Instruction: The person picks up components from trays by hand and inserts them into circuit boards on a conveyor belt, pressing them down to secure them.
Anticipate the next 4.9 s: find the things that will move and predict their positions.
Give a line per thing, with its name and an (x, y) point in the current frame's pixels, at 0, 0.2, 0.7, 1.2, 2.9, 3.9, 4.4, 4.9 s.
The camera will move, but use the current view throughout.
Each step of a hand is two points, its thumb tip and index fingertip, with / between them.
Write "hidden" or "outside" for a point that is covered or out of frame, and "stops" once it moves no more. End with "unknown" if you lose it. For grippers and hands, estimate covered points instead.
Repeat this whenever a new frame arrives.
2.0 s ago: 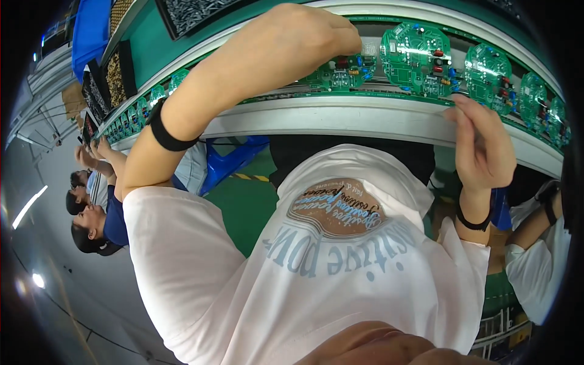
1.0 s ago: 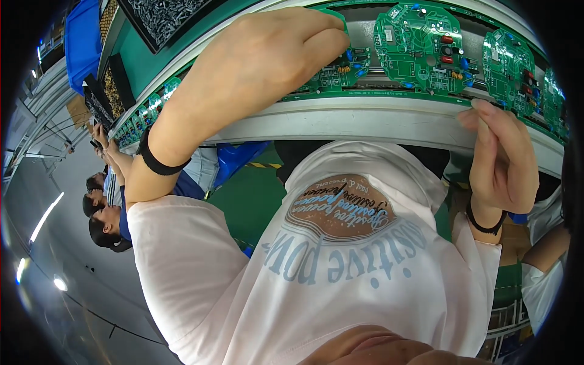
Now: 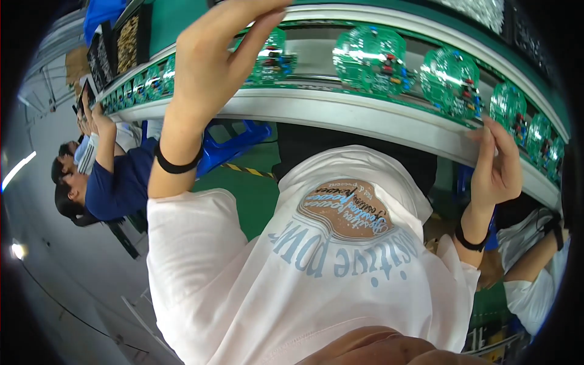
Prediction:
green circuit board: (266, 57) (266, 57) (300, 47) (324, 45) (411, 64) stops
green circuit board: hidden (213, 57) (213, 57) (249, 50) (327, 54) stops
small black capacitor: hidden hidden hidden hidden (355, 20) (366, 19) (422, 34) (422, 40)
small black capacitor: hidden hidden hidden hidden hidden hidden (297, 22) (327, 24)
left hand: (277, 30)/(285, 5) (264, 90)/(252, 56) (330, 114)/(321, 63) (329, 91)/(317, 46) outside (253, 18)/(272, 10) (281, 25)/(297, 20) (319, 22)/(319, 14)
right hand: (488, 131)/(490, 117) (506, 129)/(502, 112) outside outside (363, 19)/(368, 15) (372, 20)/(375, 14) (427, 32)/(429, 27) (430, 39)/(432, 34)

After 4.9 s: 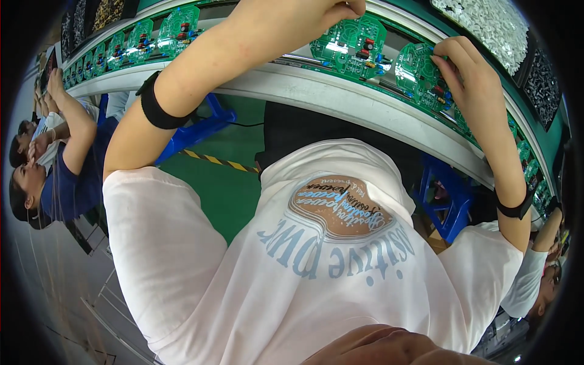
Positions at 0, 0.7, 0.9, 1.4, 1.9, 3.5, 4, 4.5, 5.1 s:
small black capacitor: hidden hidden hidden hidden hidden (457, 107) (432, 100) (433, 106) (415, 96)
left hand: (351, 12)/(352, 5) (341, 22)/(343, 19) (342, 26)/(347, 22) (347, 21)/(353, 17) (362, 19)/(361, 15) outside unknown
right hand: (439, 57)/(443, 53) (443, 63)/(441, 55) (450, 39)/(448, 28) outside unknown

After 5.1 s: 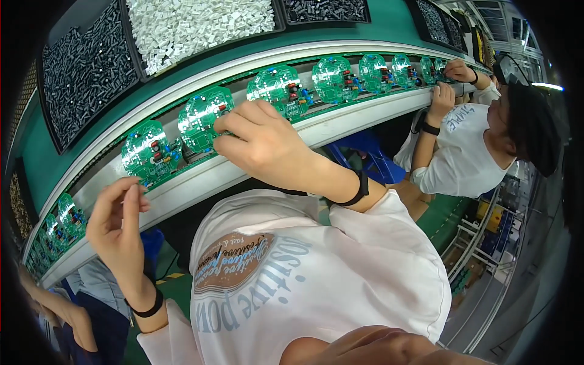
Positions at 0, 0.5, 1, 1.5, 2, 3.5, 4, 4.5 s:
small black capacitor: (215, 144) (229, 139) (233, 134) (234, 133) hidden hidden hidden hidden
small black capacitor: (140, 182) (169, 167) (157, 168) (162, 174) hidden hidden hidden hidden
small white connector: hidden hidden hidden hidden hidden (240, 8) (218, 88) (216, 102)
left hand: (131, 192)/(133, 180) (160, 178)/(167, 158) (150, 178)/(147, 165) (163, 168)/(158, 164) (167, 180)/(163, 176) (157, 43)/(153, 43) (171, 5)/(166, 8) unknown
right hand: (231, 151)/(225, 145) (239, 138)/(231, 132) (241, 131)/(235, 126) (242, 130)/(237, 124) (247, 139)/(235, 132) (247, 8)/(243, 4) (231, 91)/(220, 79) (224, 103)/(217, 95)

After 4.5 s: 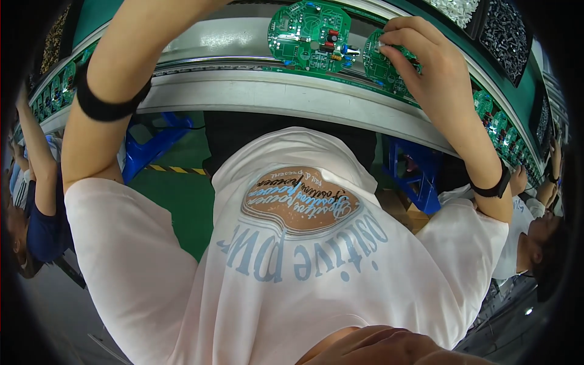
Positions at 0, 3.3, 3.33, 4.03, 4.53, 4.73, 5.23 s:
small white connector: hidden (254, 18) (259, 17) (268, 18) (274, 17) (276, 17) (281, 18)
black cylindrical capacitor: hidden (467, 67) (471, 69) (458, 67) (426, 64) (427, 65) (430, 68)
right hand: (386, 49)/(387, 39) (483, 71)/(459, 54) (485, 73)/(459, 55) (472, 79)/(460, 61) (441, 78)/(448, 73) (442, 79)/(450, 76) (429, 67)/(437, 62)

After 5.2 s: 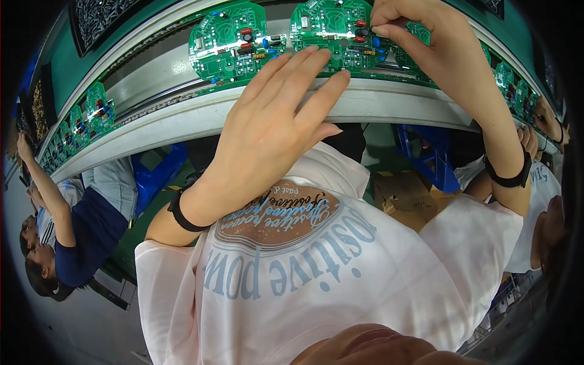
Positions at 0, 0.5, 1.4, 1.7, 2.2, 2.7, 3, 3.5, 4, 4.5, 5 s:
green circuit board: (228, 42) (228, 42) (228, 42) (228, 42) (228, 42) (228, 42) (228, 42) (228, 42) (256, 39) (268, 37) (265, 36)
black cylindrical capacitor: (371, 28) (365, 24) (371, 28) (373, 30) (385, 34) (393, 46) hidden hidden hidden hidden hidden
black cylindrical capacitor: hidden hidden hidden hidden hidden hidden hidden hidden outside (334, 15) (311, 23)
left hand: (326, 129)/(349, 77) (356, 126)/(378, 62) (335, 131)/(350, 72) (338, 131)/(354, 70) (344, 137)/(363, 76) (348, 147)/(369, 89) (348, 146)/(369, 87) (351, 136)/(367, 79) (330, 135)/(333, 91) (308, 126)/(302, 87) (324, 120)/(319, 80)
right hand: (369, 28)/(376, 19) (389, 35)/(397, 24) (380, 31)/(382, 21) (385, 32)/(380, 21) (394, 36)/(391, 27) (409, 54)/(405, 43) (423, 32)/(414, 18) unknown

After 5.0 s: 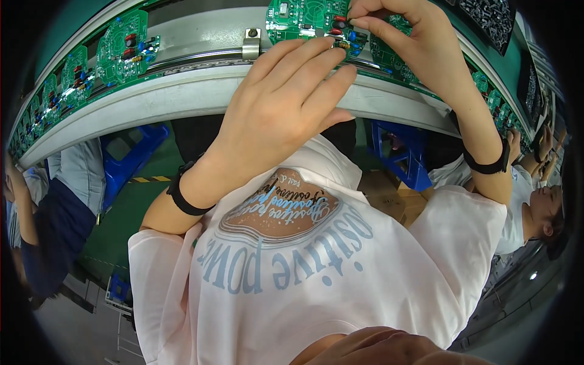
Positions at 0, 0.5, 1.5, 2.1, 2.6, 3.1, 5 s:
green circuit board: (124, 48) (124, 48) (124, 48) (124, 48) (156, 38) (185, 22) (249, 15)
green circuit board: (76, 78) (76, 78) (76, 78) (76, 78) (76, 78) (87, 64) (158, 32)
left hand: (337, 113)/(347, 74) (332, 114)/(340, 78) (331, 110)/(336, 69) (318, 107)/(327, 68) (152, 86)/(123, 65) (199, 91)/(163, 50) unknown
right hand: (359, 24)/(361, 15) (357, 23)/(359, 14) (354, 31)/(357, 14) (363, 36)/(363, 29) (381, 35)/(375, 21) unknown

